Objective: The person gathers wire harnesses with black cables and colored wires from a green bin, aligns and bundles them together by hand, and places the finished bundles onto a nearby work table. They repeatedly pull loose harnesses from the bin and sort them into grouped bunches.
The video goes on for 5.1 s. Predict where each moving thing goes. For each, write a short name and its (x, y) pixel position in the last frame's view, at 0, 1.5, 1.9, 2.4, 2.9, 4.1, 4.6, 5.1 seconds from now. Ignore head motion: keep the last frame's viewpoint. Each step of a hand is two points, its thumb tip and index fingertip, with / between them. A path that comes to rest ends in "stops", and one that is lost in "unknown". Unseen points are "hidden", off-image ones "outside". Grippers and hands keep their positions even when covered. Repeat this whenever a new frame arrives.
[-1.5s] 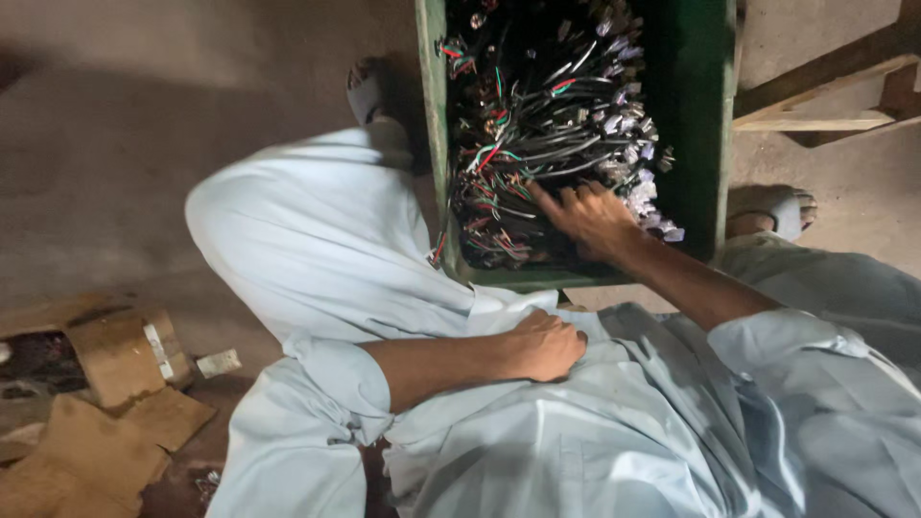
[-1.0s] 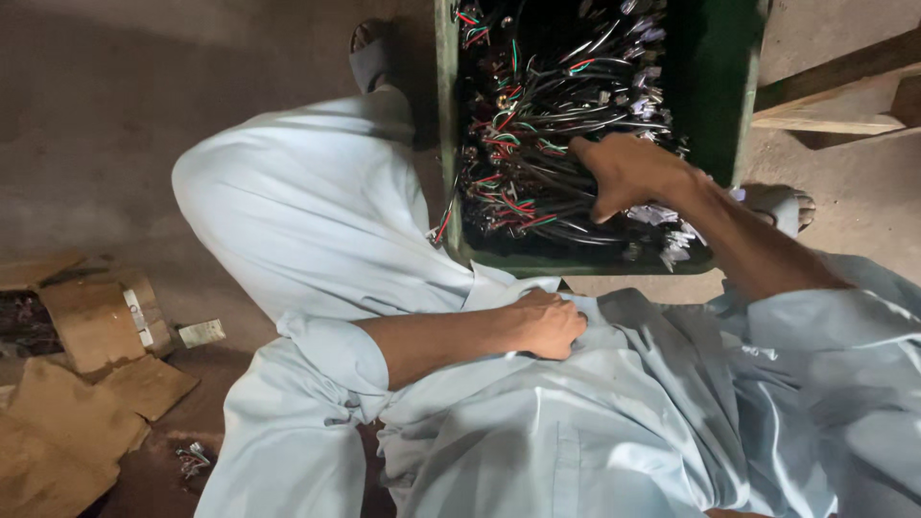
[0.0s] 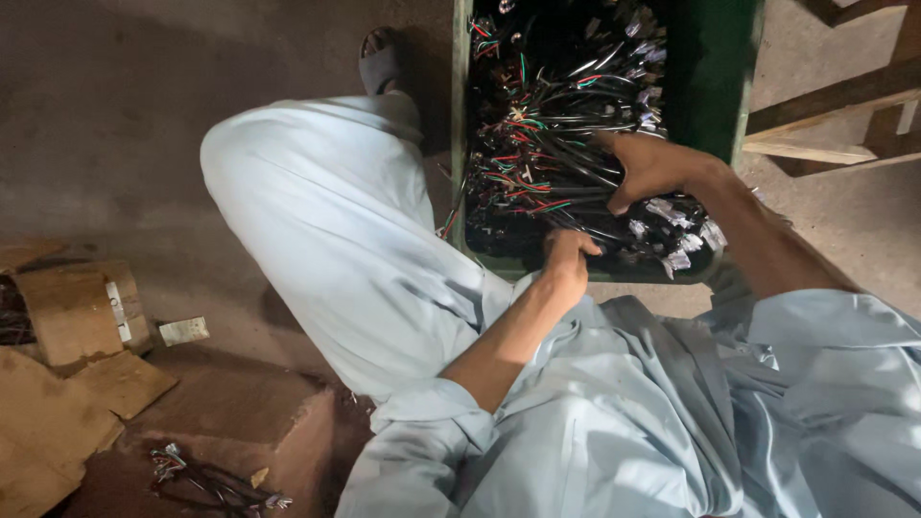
bunch of black wire harnesses with colored leads: (593, 180) (700, 143) (754, 151) (820, 172) (767, 159) (672, 188) (660, 183) (668, 187)
left hand: (593, 237)/(582, 227) (585, 201)/(540, 182) (636, 218)/(584, 129) (734, 241)/(739, 156) (821, 242)/(773, 133) (649, 198)/(655, 175) (621, 200)/(652, 185) (644, 226)/(651, 186)
right hand: (614, 212)/(586, 152) (702, 203)/(699, 128) (751, 225)/(736, 116) (797, 255)/(774, 168) (731, 250)/(744, 185) (701, 210)/(709, 195) (736, 191)/(711, 202) (675, 199)/(694, 202)

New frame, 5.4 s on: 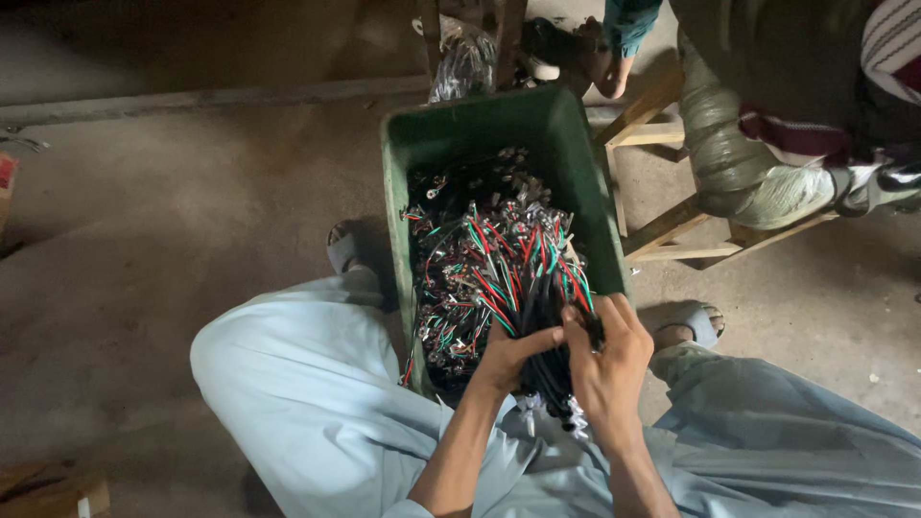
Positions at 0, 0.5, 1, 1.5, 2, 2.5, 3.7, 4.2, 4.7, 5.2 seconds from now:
bunch of black wire harnesses with colored leads: (538, 317) (523, 326) (489, 307) (513, 319) (524, 315) (521, 320) (512, 314) (506, 310) (520, 319) (515, 312)
aligned bundle of black wire harnesses: hidden (602, 313) (612, 325) (630, 299) (599, 304) (608, 307) (580, 307) (604, 301) (594, 311) (611, 309)
left hand: (561, 337)/(554, 300) (527, 348)/(545, 326) (486, 318)/(502, 288) (518, 343)/(535, 311) (536, 327)/(539, 301) (521, 324)/(542, 309) (518, 334)/(528, 304) (515, 329)/(524, 296) (530, 336)/(537, 305) (532, 323)/(532, 295)
right hand: (570, 314)/(583, 315) (568, 319)/(560, 320) (600, 319)/(587, 325) (579, 307)/(583, 309) (561, 311)/(564, 306) (584, 307)/(578, 308) (569, 310)/(556, 315) (587, 291)/(582, 309) (549, 313)/(554, 304) (581, 311)/(580, 311)

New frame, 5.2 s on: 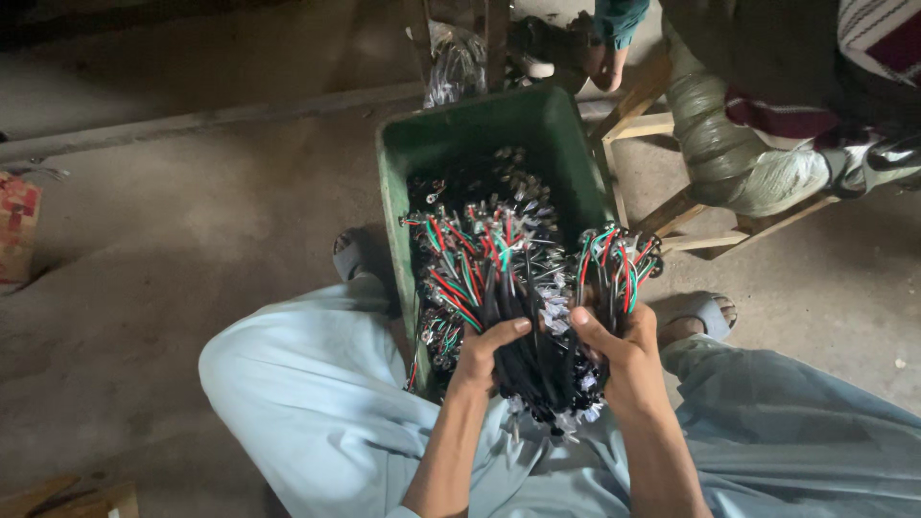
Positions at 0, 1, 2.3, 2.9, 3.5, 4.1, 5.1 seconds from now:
bunch of black wire harnesses with colored leads: (511, 317) (509, 325) (485, 303) (479, 306) (526, 325) (515, 322) (492, 319)
aligned bundle of black wire harnesses: (607, 309) (601, 319) (564, 317) (575, 316) (702, 315) (589, 327) (608, 306)
left hand: (528, 327)/(528, 298) (528, 346)/(526, 311) (519, 310)/(514, 289) (491, 305)/(497, 290) (542, 330)/(544, 317) (525, 330)/(526, 314) (502, 323)/(502, 288)
right hand: (576, 312)/(576, 313) (561, 333)/(572, 297) (529, 321)/(525, 308) (556, 320)/(551, 319) (705, 278)/(695, 284) (547, 334)/(565, 313) (584, 305)/(587, 301)

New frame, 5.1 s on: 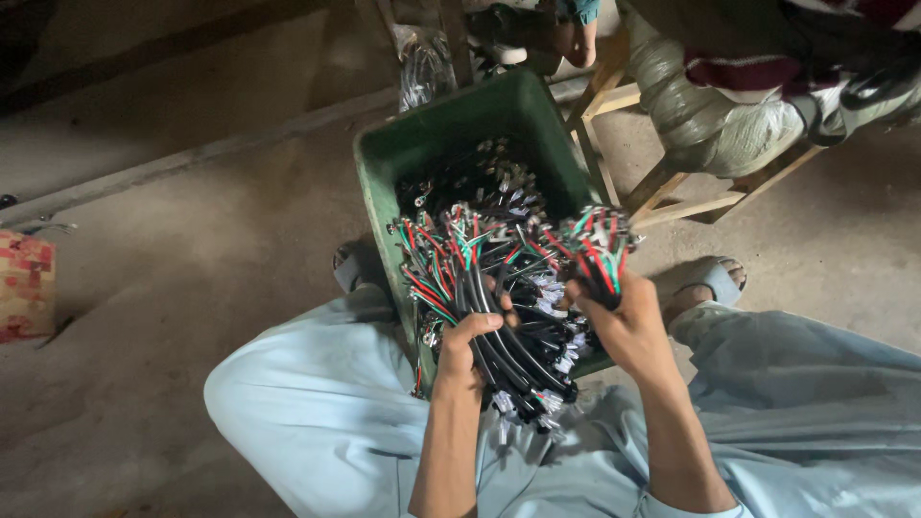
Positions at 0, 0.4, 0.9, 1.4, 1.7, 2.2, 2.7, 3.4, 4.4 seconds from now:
bunch of black wire harnesses with colored leads: (482, 317) (490, 315) (492, 310) (502, 306) (500, 306) (494, 317) (527, 310) (523, 322) (507, 313)
aligned bundle of black wire harnesses: (596, 288) (586, 300) (597, 296) (571, 294) (589, 288) (601, 291) (598, 289) (603, 295) (611, 294)
left hand: (491, 319)/(489, 283) (514, 317)/(491, 290) (507, 302)/(495, 282) (527, 306)/(503, 279) (528, 310)/(512, 287) (503, 298)/(504, 282) (554, 316)/(523, 286) (554, 317)/(544, 292) (515, 299)/(517, 294)
right hand: (571, 290)/(574, 286) (547, 309)/(557, 299) (563, 300)/(569, 277) (535, 292)/(540, 288) (553, 285)/(553, 289) (587, 272)/(584, 278) (551, 290)/(558, 281) (562, 285)/(567, 288) (582, 303)/(584, 278)

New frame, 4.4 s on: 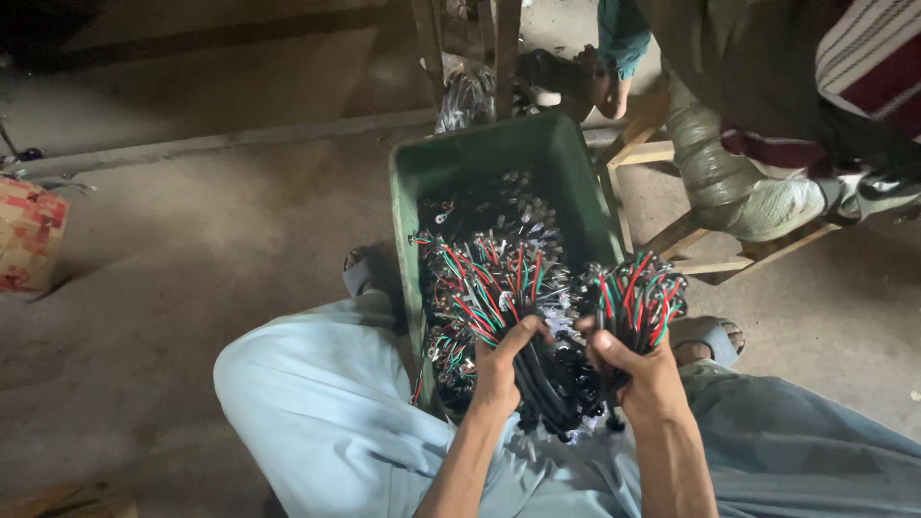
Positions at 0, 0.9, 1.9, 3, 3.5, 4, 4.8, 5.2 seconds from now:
bunch of black wire harnesses with colored leads: (521, 338) (522, 342) (511, 337) (502, 336) (505, 331) (507, 337) (496, 332) (498, 331)
aligned bundle of black wire harnesses: (627, 334) (608, 333) (613, 335) (579, 347) (589, 342) (605, 335) (593, 342) (578, 345)
left hand: (532, 325)/(533, 321) (532, 326)/(528, 311) (534, 324)/(524, 310) (534, 332)/(518, 309) (544, 327)/(529, 303) (530, 319)/(520, 299) (511, 326)/(516, 313) (526, 326)/(513, 307)
right hand: (599, 338)/(602, 315) (571, 342)/(581, 303) (574, 331)/(582, 312) (538, 366)/(546, 328) (544, 353)/(553, 318) (567, 331)/(575, 309) (558, 340)/(564, 323) (540, 350)/(550, 315)

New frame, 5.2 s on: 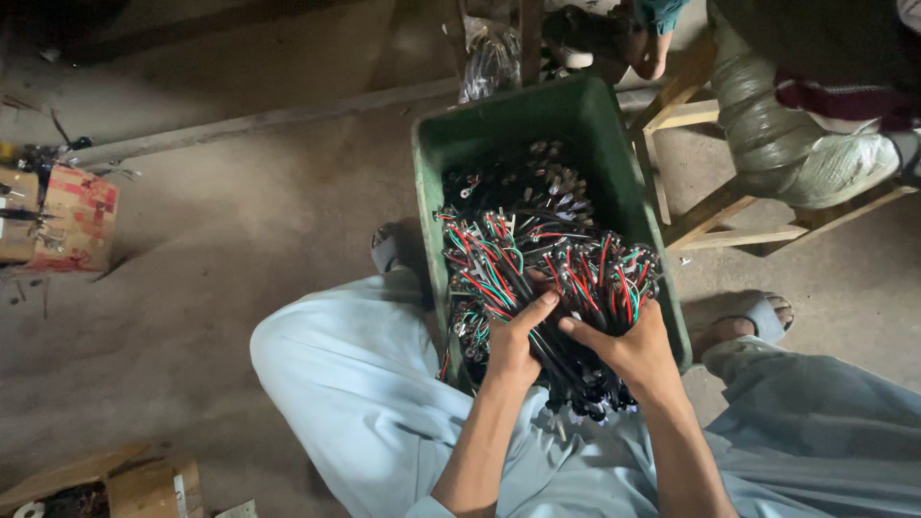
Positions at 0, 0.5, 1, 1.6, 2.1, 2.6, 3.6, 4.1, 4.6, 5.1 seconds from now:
bunch of black wire harnesses with colored leads: (521, 305) (521, 307) (536, 308) (541, 311) (543, 307) (483, 298) (483, 292) (535, 309) (550, 312) (544, 314)
aligned bundle of black wire harnesses: (604, 319) (633, 312) (653, 303) (671, 305) (652, 310) (656, 316) (607, 332) (656, 312) (651, 311) (688, 310)
left hand: (550, 300)/(537, 281) (527, 288)/(535, 279) (552, 302)/(560, 292) (567, 305)/(559, 292) (578, 310)/(566, 292) (498, 281)/(491, 273) (524, 284)/(508, 277) (553, 297)/(560, 275) (581, 312)/(567, 287) (560, 298)/(570, 293)
right hand: (564, 325)/(575, 289) (595, 312)/(602, 287) (605, 296)/(620, 277) (632, 289)/(637, 278) (604, 305)/(617, 277) (613, 311)/(629, 297) (554, 334)/(586, 326) (610, 299)/(622, 295) (600, 299)/(609, 297) (644, 297)/(662, 283)

